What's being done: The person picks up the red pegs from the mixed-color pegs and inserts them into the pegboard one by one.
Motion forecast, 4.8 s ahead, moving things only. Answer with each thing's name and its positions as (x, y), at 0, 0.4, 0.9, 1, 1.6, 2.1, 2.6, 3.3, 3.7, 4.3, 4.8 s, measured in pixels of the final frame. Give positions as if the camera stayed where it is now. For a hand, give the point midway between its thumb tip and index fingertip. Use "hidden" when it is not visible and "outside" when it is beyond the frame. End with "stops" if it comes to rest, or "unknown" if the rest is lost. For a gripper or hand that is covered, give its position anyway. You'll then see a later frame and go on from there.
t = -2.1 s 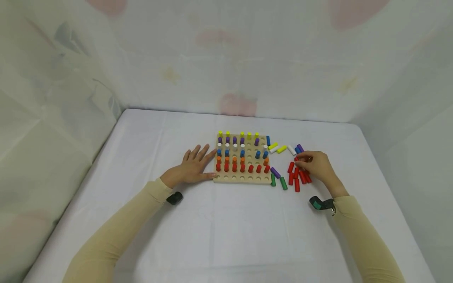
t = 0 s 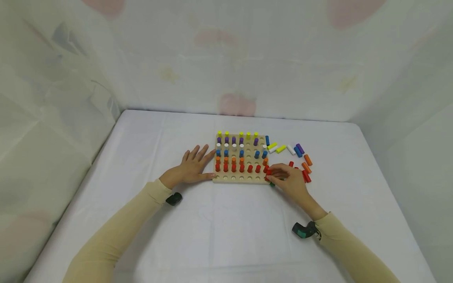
right hand: (264, 175) (263, 175) (262, 177) (262, 177) (271, 171) (286, 159) (288, 161) (285, 165) stops

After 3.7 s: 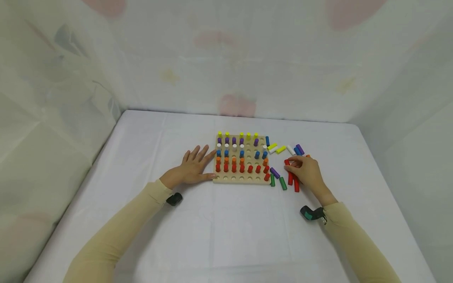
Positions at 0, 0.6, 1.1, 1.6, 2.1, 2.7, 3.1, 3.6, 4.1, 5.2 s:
red wooden peg: (287, 164) (287, 163) (287, 163) (287, 160) (283, 160) (276, 162) (274, 162) (270, 165) (266, 167) (261, 173)
right hand: (283, 164) (283, 164) (283, 164) (283, 162) (279, 161) (273, 163) (270, 164) (266, 167) (262, 169) (256, 175)

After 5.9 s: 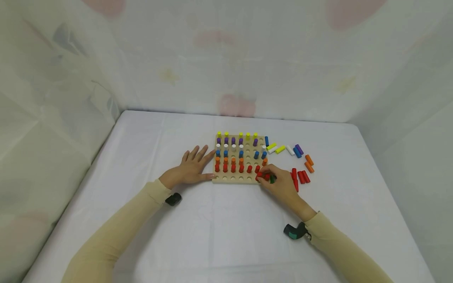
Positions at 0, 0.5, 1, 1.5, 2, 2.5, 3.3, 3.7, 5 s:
red wooden peg: (306, 177) (306, 177) (306, 177) (306, 177) (306, 177) (306, 177) (306, 176) (304, 175) (296, 170)
right hand: (254, 176) (255, 176) (259, 173) (276, 162) (291, 158) (302, 165) (301, 174) (301, 175) (293, 170)

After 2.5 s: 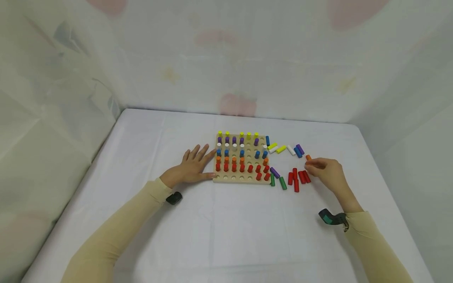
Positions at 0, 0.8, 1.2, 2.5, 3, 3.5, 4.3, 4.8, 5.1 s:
red wooden peg: (307, 177) (307, 176) (305, 175) (297, 169) (284, 165) (270, 165) (260, 165) (257, 167) (256, 169)
right hand: (303, 165) (302, 174) (301, 175) (294, 170) (280, 167) (266, 166) (255, 167) (252, 168) (250, 171)

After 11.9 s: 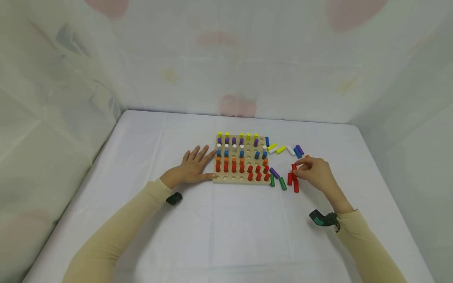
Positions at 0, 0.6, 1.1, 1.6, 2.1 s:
red wooden peg: (294, 167) (283, 167) (274, 166) (266, 165) (261, 164)
right hand: (291, 169) (280, 169) (270, 168) (263, 166) (257, 166)

